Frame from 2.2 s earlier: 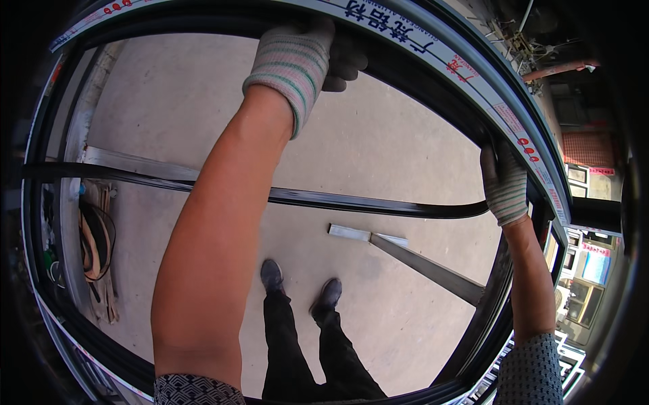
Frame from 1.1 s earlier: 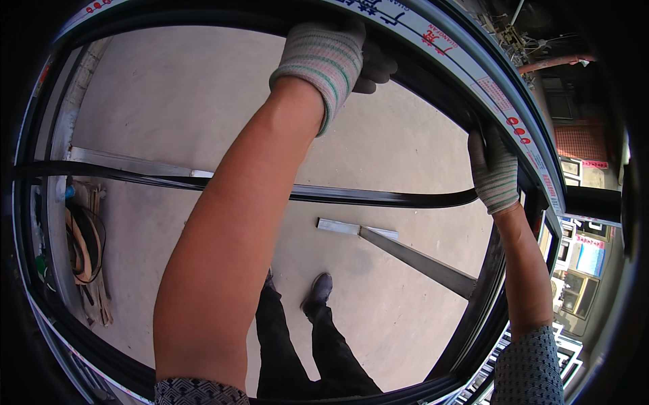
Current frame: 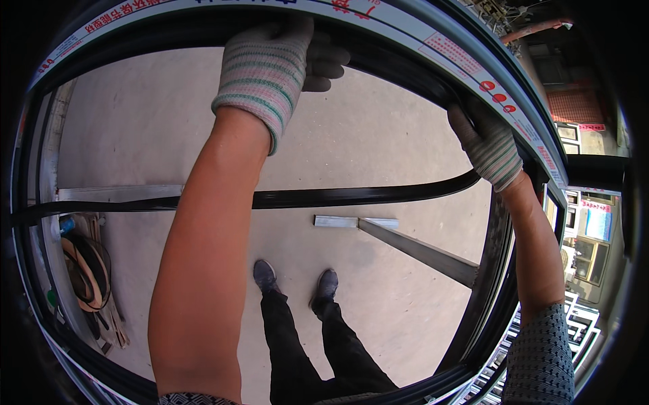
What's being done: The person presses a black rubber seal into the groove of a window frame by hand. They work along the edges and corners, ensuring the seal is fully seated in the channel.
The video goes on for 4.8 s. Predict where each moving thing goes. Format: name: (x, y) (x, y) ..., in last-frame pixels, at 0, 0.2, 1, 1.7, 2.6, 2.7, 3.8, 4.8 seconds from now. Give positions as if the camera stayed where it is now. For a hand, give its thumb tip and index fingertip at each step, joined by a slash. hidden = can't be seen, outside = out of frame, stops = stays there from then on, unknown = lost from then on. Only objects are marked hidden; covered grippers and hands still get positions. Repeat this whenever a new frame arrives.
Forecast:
black rubber seal strip: (365, 195) (370, 196) (361, 192) (360, 192) (373, 185) (374, 186) (358, 191) (349, 189)
left hand: (308, 14)/(321, 36) (340, 19)/(341, 40) (341, 21)/(360, 42) (367, 27)/(377, 48) (404, 40)/(421, 74) (412, 45)/(424, 76) outside/(385, 33) (217, 7)/outside

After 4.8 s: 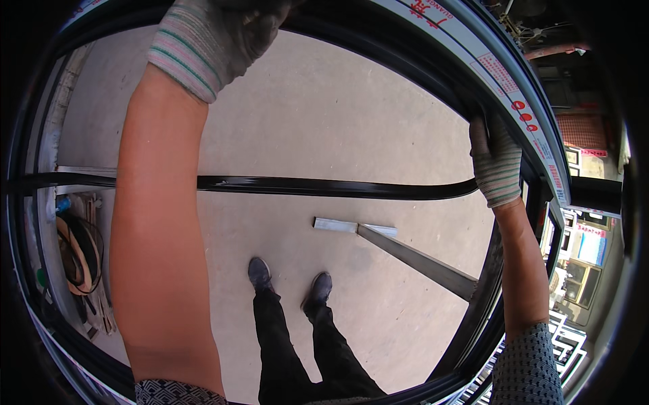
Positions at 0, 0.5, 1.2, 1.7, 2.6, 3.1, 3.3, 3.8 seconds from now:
black rubber seal strip: (365, 190) (352, 191) (343, 193) (388, 191) (371, 198) (417, 268) (431, 277) (365, 342)
left hand: outside (254, 10)/(268, 12) outside/(230, 8) (199, 4)/(168, 8) (273, 232)/(264, 206) (355, 310)/(343, 304) (389, 320)/(374, 314) (454, 325)/(441, 318)
right hand: (472, 123)/(474, 114) (474, 124)/(477, 113) (474, 124)/(477, 114) (465, 119)/(469, 111) (453, 103)/(446, 100) (454, 117)/(448, 108) (458, 161)/(462, 149) (471, 279)/(461, 269)

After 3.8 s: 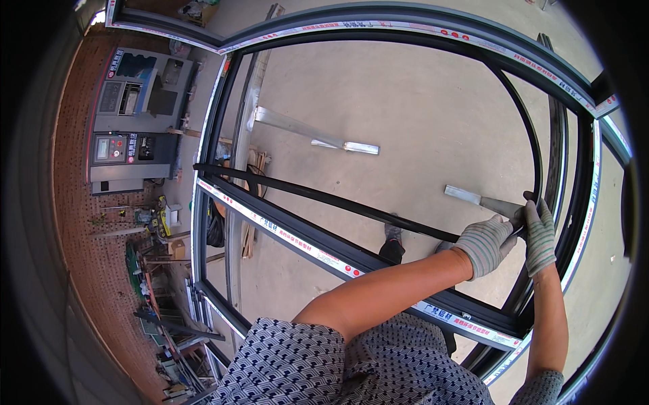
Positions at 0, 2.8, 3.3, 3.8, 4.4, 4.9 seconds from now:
black rubber seal strip: (436, 233) (464, 222) (471, 233) (481, 236) (505, 219) (504, 219)
left hand: (512, 238)/(503, 232) (444, 33)/(423, 37) (451, 31)/(447, 44) (452, 27)/(463, 39) (458, 32)/(468, 44) (460, 31)/(473, 45)

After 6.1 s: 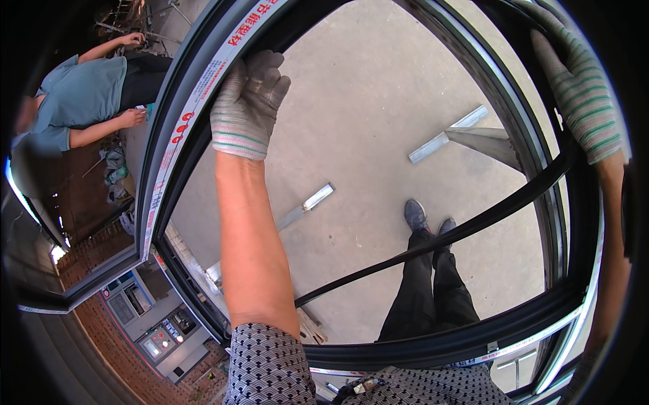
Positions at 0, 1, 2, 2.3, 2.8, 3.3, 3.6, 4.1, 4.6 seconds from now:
left hand: (230, 64)/(259, 56) (234, 65)/(250, 49) (239, 54)/(256, 46) (213, 85)/(230, 80) (214, 82)/(227, 74) (217, 79)/(229, 67) (214, 86)/(224, 76) (204, 91)/(211, 81) (209, 93)/(220, 83)
right hand: (546, 48)/(539, 26) (543, 45)/(538, 21) (536, 38)/(534, 14) (534, 38)/(535, 16) (537, 38)/(536, 16) (537, 34)/(531, 7) stops

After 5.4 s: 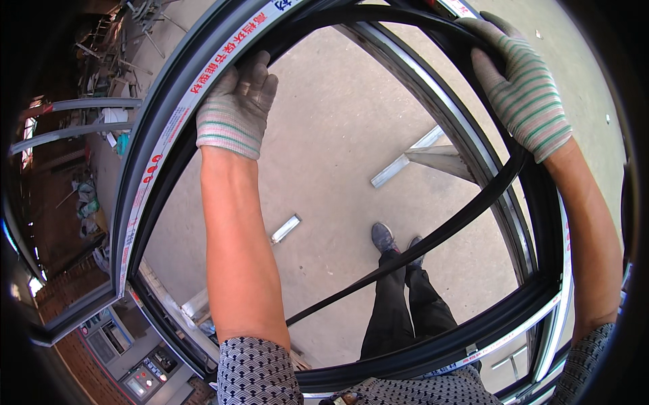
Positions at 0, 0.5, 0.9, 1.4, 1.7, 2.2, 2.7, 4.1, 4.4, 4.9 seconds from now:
black rubber seal strip: (456, 223) (461, 219) (463, 217) (465, 216) (466, 215) (450, 211) (453, 204) (458, 192) stops
left hand: (228, 64)/(237, 58) (238, 55)/(252, 50) (250, 40)/(267, 35) (262, 27)/(281, 22) (275, 24)/(296, 28) (268, 26)/(293, 30) (257, 37)/(278, 38) (286, 18)/(300, 19) (294, 6)/(311, 5) (285, 11)/(299, 10)
right hand: (480, 50)/(467, 22) (476, 50)/(465, 25) (477, 50)/(466, 28) (477, 57)/(460, 35) (476, 55)/(462, 35) (440, 15)/outside (434, 15)/outside (434, 13)/outside stops

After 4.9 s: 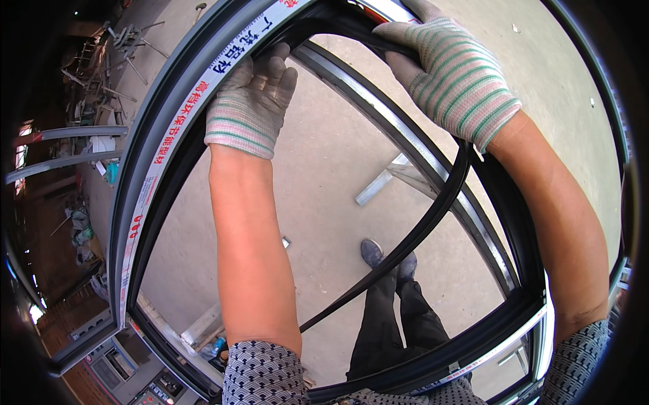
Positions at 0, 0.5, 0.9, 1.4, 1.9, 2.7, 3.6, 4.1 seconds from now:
left hand: (242, 54)/(257, 49) (242, 54)/(259, 48) (243, 58)/(261, 47) (249, 56)/(267, 49) (244, 54)/(259, 47) (208, 76)/(224, 67) (190, 117)/(207, 104) (228, 78)/(233, 73)
right hand: (392, 37)/outside (390, 36)/outside (391, 30)/outside (393, 40)/outside (394, 43)/outside (392, 39)/outside (392, 45)/(390, 2) (394, 45)/(387, 12)

